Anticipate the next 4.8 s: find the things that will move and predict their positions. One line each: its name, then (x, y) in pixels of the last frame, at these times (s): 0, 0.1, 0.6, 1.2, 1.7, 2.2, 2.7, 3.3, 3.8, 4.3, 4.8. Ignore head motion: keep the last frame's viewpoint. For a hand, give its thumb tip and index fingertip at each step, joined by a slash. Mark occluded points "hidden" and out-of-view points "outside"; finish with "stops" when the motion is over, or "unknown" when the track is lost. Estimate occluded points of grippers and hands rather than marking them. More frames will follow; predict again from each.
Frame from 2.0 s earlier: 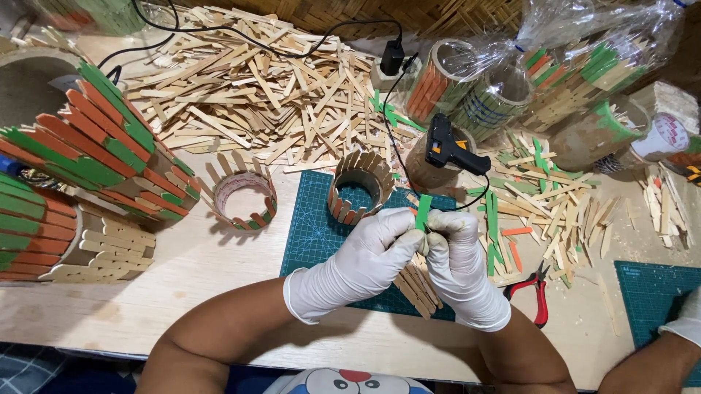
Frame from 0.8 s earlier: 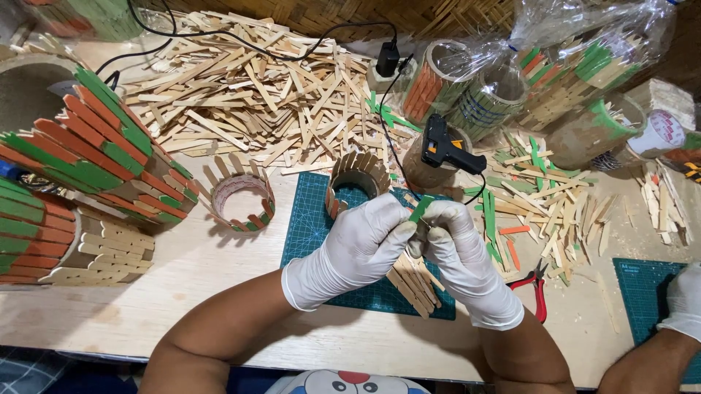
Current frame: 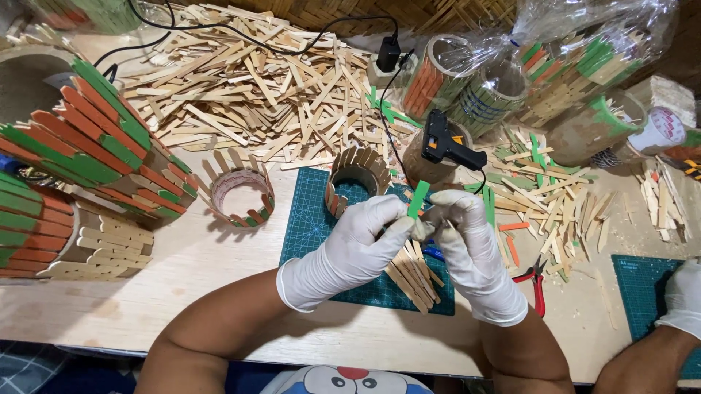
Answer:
short craft stick, green on one side: (417, 200) (421, 206) (435, 230) (437, 234) (423, 205) (425, 204) (422, 206) (421, 205) (420, 196) stops
small metal nail clipper: (435, 222) (453, 221) (486, 224) (461, 230) (440, 226) (429, 232) (428, 230) (426, 223) (426, 222) (422, 225) (419, 227)
left hand: (418, 210)/(404, 235) (419, 219)/(406, 243) (424, 243)/(416, 252) (426, 245)/(421, 256) (414, 220)/(413, 236) (417, 219)/(414, 235) (422, 216)/(413, 236) (414, 214)/(416, 220) (414, 209)/(408, 229) (409, 207)/(403, 240) (407, 206)/(403, 239)
right hand: (445, 228)/(434, 198) (442, 237)/(442, 189) (443, 217)/(448, 200) (440, 236)/(426, 209) (448, 239)/(425, 190) (438, 236)/(422, 201) (433, 231)/(420, 202) (435, 223)/(418, 208) (427, 220)/(419, 201) (425, 224)/(415, 216) (426, 224)/(413, 227)

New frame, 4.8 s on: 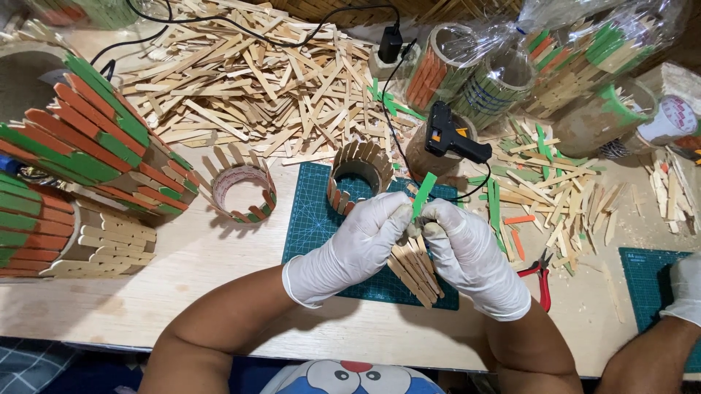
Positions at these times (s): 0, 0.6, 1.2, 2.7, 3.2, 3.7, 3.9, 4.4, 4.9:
short craft stick, green on one side: (422, 196) (425, 198) (426, 200) (399, 227) (400, 235) (401, 238) (403, 240) stops
small metal nail clipper: (421, 223) (425, 225) (429, 227) (411, 242) (409, 248) (410, 248) (414, 251) (413, 255) (413, 260)
left hand: (408, 203)/(404, 235) (414, 204)/(418, 231) (414, 210)/(421, 230) (408, 199)/(393, 232) (403, 210)/(398, 232) (406, 213)/(400, 237) (408, 215)/(400, 240) (407, 200)/(406, 232) (407, 203)/(408, 235)
right hand: (428, 220)/(415, 223) (433, 221)/(418, 225) (431, 223)/(420, 223) (415, 240)/(402, 242) (413, 239)/(405, 251) (410, 244)/(403, 252) (415, 243)/(406, 259) (408, 262)/(400, 257) (410, 262)/(401, 255)

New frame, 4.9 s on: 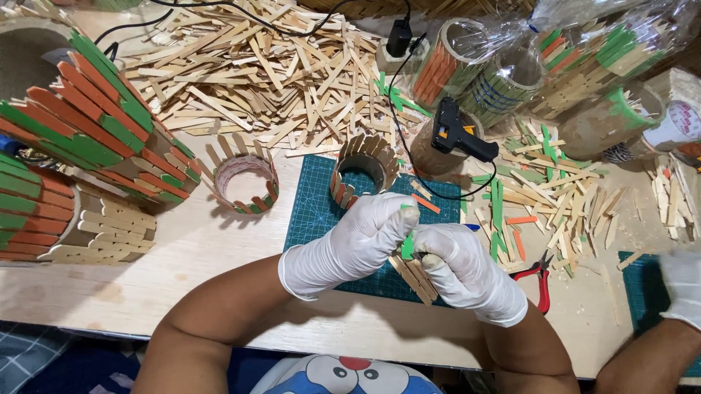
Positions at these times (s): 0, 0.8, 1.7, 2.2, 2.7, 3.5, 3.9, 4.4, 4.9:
short craft stick, green on one side: (407, 240) (405, 240) (404, 241) (389, 229) (397, 233) (429, 209) (444, 226) (459, 249) (458, 247)
small metal nail clipper: (418, 256) (415, 255) (416, 252) (409, 249) (429, 236) (481, 211) (492, 228) (504, 241) (497, 245)
left hand: (417, 199)/(416, 231) (413, 214)/(406, 236) (413, 213)/(410, 238) (403, 187)/(390, 226) (407, 206)/(397, 231) (423, 208)/(436, 208) (430, 227)/(428, 233) (438, 261)/(446, 268) (440, 264)/(452, 254)
right hand: (416, 258)/(407, 251) (408, 257)/(403, 237) (407, 254)/(401, 232) (415, 256)/(400, 245) (408, 240)/(406, 234) (444, 211)/(449, 200) (453, 216)/(451, 210) (478, 237)/(473, 238) (475, 228)/(469, 227)

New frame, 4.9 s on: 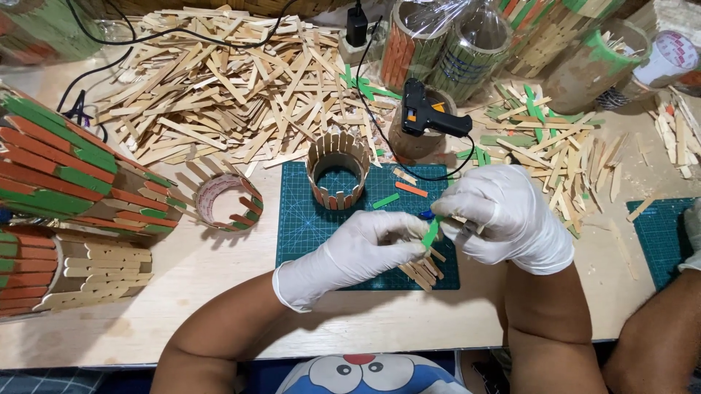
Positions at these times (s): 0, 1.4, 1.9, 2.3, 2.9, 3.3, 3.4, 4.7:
short craft stick, green on one side: (432, 231) (402, 201) (389, 183) (392, 192) (380, 182) (396, 183) stops
small metal nail clipper: (466, 223) (456, 203) (447, 209) (440, 213) (430, 220) (415, 190) (415, 191) (408, 197)
left hand: (420, 251)/(430, 239) (384, 194)/(389, 184) (387, 189)/(386, 179) (388, 193)/(390, 190) (380, 186)/(378, 193) (394, 204)/(396, 194) (396, 205)/(398, 193) (389, 197)/(397, 198)
right hand: (441, 210)/(436, 210) (409, 207)/(416, 197) (398, 194)/(402, 195) (404, 230)/(390, 215) (419, 234)/(397, 214) (412, 196)/(396, 179) (411, 194)/(396, 180) (403, 203)/(394, 189)

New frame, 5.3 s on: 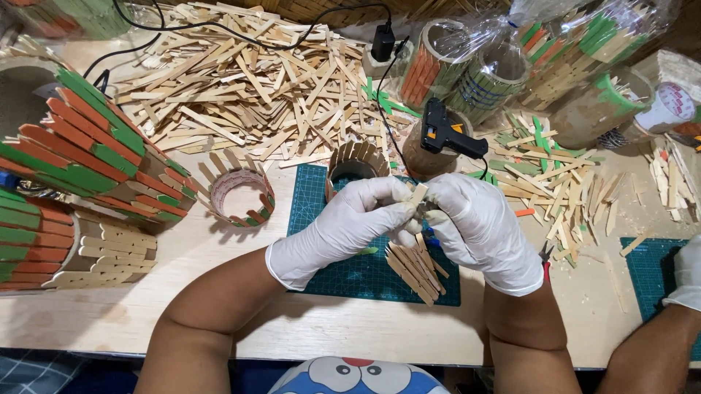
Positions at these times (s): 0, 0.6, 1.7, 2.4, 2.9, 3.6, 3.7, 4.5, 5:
short craft stick, green on one side: (416, 198) (416, 198) (420, 195) (419, 196) (417, 200) (420, 210) stops
left hand: (410, 208)/(416, 210) (411, 203)/(418, 209) (413, 203)/(415, 212) (412, 200)/(415, 217) (413, 202)/(410, 222) (419, 217)/(414, 236) stops
right hand: (423, 209)/(418, 194) (422, 211)/(412, 192) (427, 208)/(420, 174) (424, 208)/(419, 169) (422, 207)/(416, 169) (429, 225)/(407, 184) (428, 220)/(409, 182) stops

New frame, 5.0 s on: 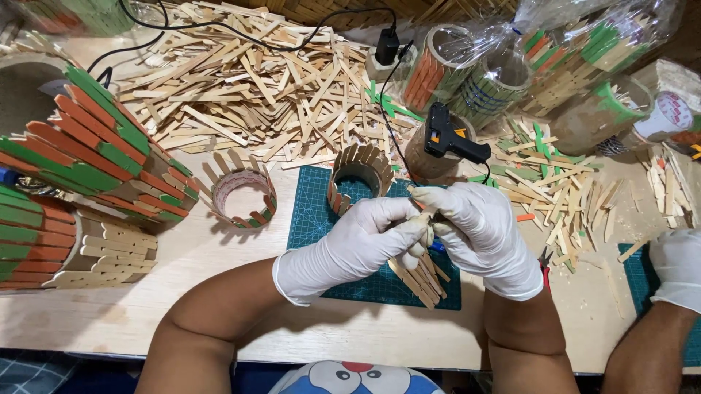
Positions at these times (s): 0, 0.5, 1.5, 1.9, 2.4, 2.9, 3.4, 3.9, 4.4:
short craft stick, green on one side: (424, 218) (425, 208) (422, 205) (424, 208) (423, 215) (422, 217) (423, 207) stops
small metal nail clipper: (438, 220) (441, 215) (435, 212) (436, 217) (437, 222) (437, 221) (439, 216) (440, 208) (460, 204)
left hand: (423, 222)/(417, 244) (420, 213)/(413, 235) (417, 206)/(413, 227) (418, 212)/(415, 232) (420, 219)/(417, 243) (421, 215)/(415, 241) (422, 210)/(416, 234) (416, 206)/(413, 227) (423, 204)/(414, 225)
right hand: (433, 219)/(416, 186) (435, 229)/(423, 178) (422, 217)/(414, 173) (431, 220)/(415, 176) (431, 227)/(415, 187) (425, 227)/(409, 195) (429, 229)/(408, 175) (441, 215)/(420, 179) (439, 212)/(435, 181)

